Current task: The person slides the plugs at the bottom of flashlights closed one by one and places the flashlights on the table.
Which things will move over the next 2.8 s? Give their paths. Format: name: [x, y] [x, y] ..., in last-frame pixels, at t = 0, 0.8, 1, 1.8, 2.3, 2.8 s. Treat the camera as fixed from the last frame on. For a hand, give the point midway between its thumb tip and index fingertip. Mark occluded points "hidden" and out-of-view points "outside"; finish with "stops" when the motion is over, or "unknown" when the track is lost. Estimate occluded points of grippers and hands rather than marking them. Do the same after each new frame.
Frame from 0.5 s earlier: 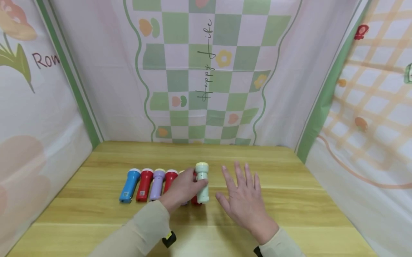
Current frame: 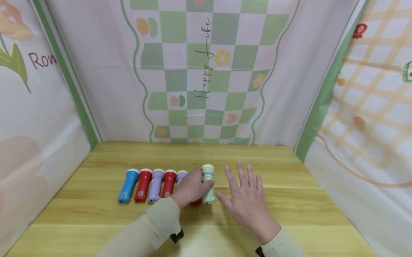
pale green flashlight: [208, 183] [215, 187] [216, 189] [216, 192] [215, 191] [212, 190]
left hand: [219, 181] [222, 179] [223, 179] [225, 186] [228, 198] [224, 199]

